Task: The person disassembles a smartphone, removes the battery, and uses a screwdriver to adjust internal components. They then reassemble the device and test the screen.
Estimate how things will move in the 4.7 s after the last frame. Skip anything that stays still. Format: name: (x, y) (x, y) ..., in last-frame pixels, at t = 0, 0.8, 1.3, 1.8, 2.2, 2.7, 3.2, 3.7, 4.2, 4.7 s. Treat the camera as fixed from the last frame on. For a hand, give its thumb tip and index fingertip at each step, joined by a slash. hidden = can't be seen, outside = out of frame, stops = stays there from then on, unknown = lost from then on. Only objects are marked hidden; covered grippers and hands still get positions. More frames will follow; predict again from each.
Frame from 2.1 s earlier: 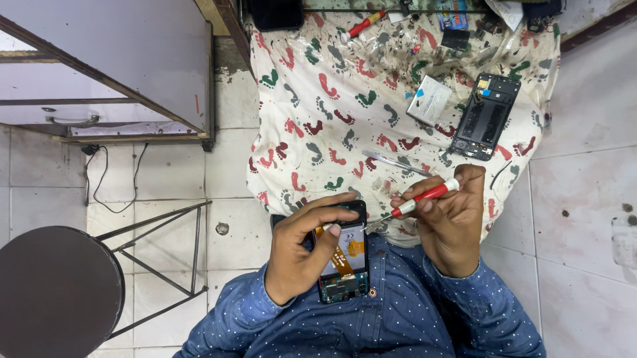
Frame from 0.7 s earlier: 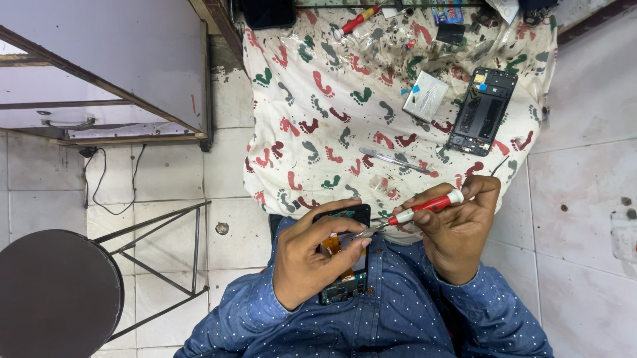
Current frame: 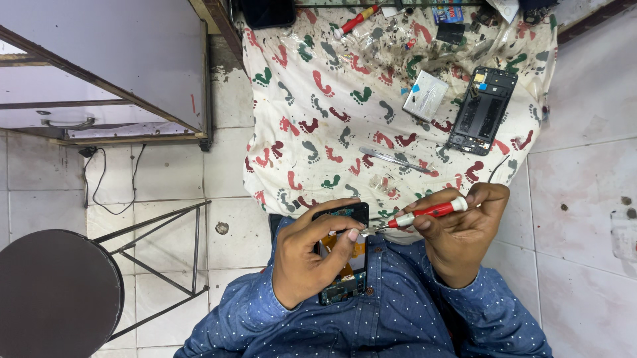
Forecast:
red and white screwdriver: (420, 214) (422, 217) (433, 224) (426, 222) (426, 212) (424, 217) (423, 228) (422, 225) (434, 234) (417, 264)
left hand: (352, 233)/(356, 223) (354, 241)/(351, 228) (350, 243)/(351, 230) (356, 240)/(354, 230) (354, 233)/(355, 226) (358, 232)/(355, 224) (354, 232)/(353, 222) (350, 230)/(352, 223) (347, 221)/(355, 223) (345, 219)/(354, 220)
right hand: (419, 214)/(468, 200) (421, 215)/(469, 203) (432, 226)/(483, 217) (424, 223)/(476, 213) (425, 213)/(471, 198) (422, 216)/(474, 209) (416, 229)/(475, 225) (419, 225)/(475, 221) (429, 235)/(491, 239) (404, 269)/(429, 255)

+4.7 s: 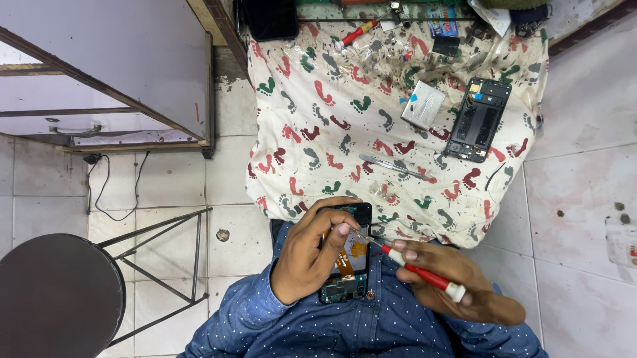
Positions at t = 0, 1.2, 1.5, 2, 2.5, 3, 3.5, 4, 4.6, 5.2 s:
red and white screwdriver: (414, 268) (407, 263) (408, 260) (407, 256) (396, 255) (391, 257) (385, 255) (396, 192) stops
left hand: (344, 224)/(352, 225) (330, 240)/(356, 204) (336, 240)/(359, 203) (350, 244)/(349, 190) (334, 231)/(337, 208) (331, 233)/(335, 208) (328, 231)/(335, 206) (325, 208)/(344, 183) (341, 220)/(349, 180) (339, 205)/(345, 179)
right hand: (402, 274)/(426, 259) (400, 277)/(398, 253) (400, 274)/(398, 250) (386, 262)/(448, 255) (375, 263)/(426, 253) (366, 260)/(418, 263) (369, 251)/(422, 263) (394, 200)/(393, 170) (366, 222)/(362, 197) (377, 222)/(363, 197)

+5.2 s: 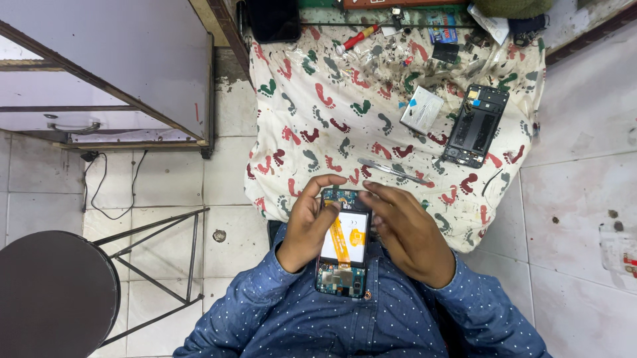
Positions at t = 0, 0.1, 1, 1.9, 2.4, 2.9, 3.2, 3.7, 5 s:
black smartphone with open back: (344, 243) (346, 236) (384, 230) (351, 209) (353, 220) (341, 244) (341, 263) (346, 259) (352, 202)
left hand: (340, 206)/(346, 180) (340, 197)/(346, 173) (330, 254)/(392, 224) (353, 214)/(364, 214) (347, 225)/(355, 222) (339, 261)/(338, 255) (337, 286)/(339, 280) (349, 279)/(349, 271) (316, 188)/(362, 182)
right hand: (377, 224)/(364, 198) (374, 236)/(354, 220) (381, 243)/(379, 231) (379, 238)/(375, 226) (379, 245)/(373, 229) outside (409, 356)/(416, 347) (372, 289)/(377, 277) (377, 219)/(396, 180)

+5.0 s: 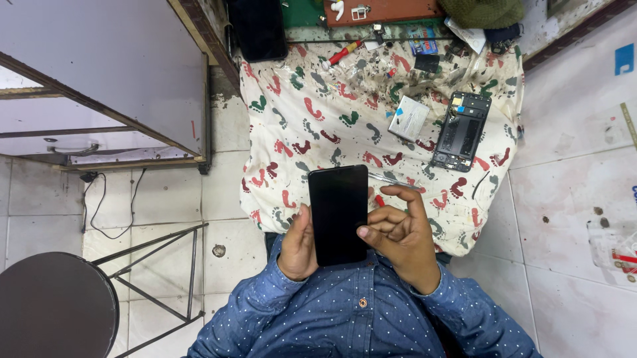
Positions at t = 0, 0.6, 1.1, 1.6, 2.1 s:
black smartphone with open back: (339, 215) (346, 217) (345, 215) (335, 210) (323, 205)
left hand: (304, 203)/(349, 195) (310, 206)/(364, 198) (308, 204)/(363, 196) (299, 198)/(353, 190) (282, 196)/(338, 183)
right hand: (365, 231)/(382, 192) (358, 238)/(370, 194) (360, 261)/(368, 228) (336, 283)/(334, 258) (353, 271)/(356, 244)

